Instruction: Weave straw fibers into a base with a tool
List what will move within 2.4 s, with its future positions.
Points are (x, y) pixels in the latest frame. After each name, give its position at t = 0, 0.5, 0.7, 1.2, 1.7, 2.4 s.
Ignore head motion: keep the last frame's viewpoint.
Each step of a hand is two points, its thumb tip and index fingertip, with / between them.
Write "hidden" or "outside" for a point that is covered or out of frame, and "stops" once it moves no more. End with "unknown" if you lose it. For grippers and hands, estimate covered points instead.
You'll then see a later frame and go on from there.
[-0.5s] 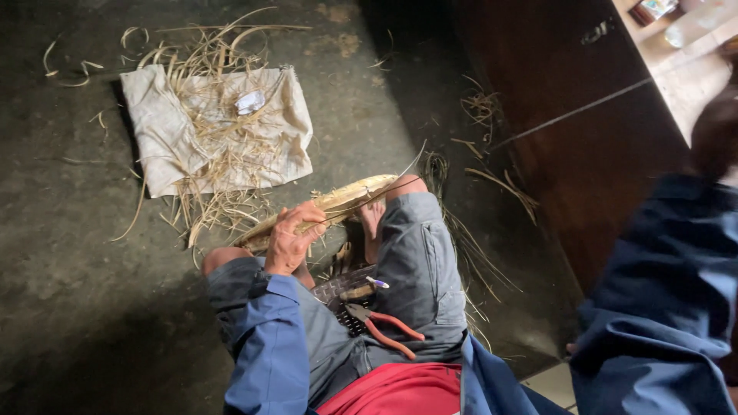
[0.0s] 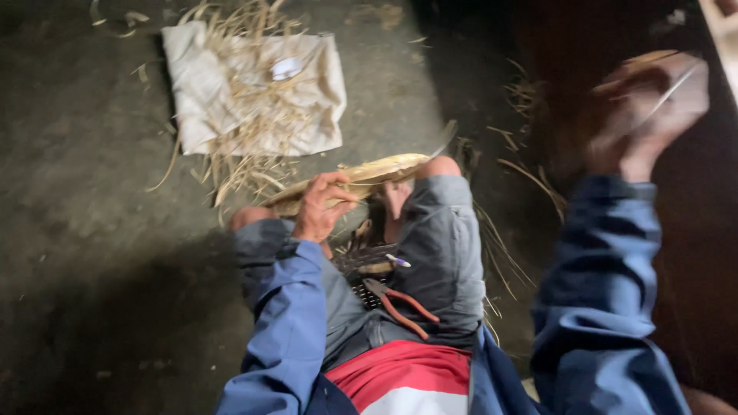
long thin straw strand: (663, 98) (413, 308) (410, 308) (411, 309) (407, 313) (407, 315)
woven straw base: (346, 179) (333, 190) stops
left hand: (354, 205)/(352, 197) (350, 216)/(349, 213) stops
right hand: (665, 67)/(644, 75) (345, 178)/(342, 174) stops

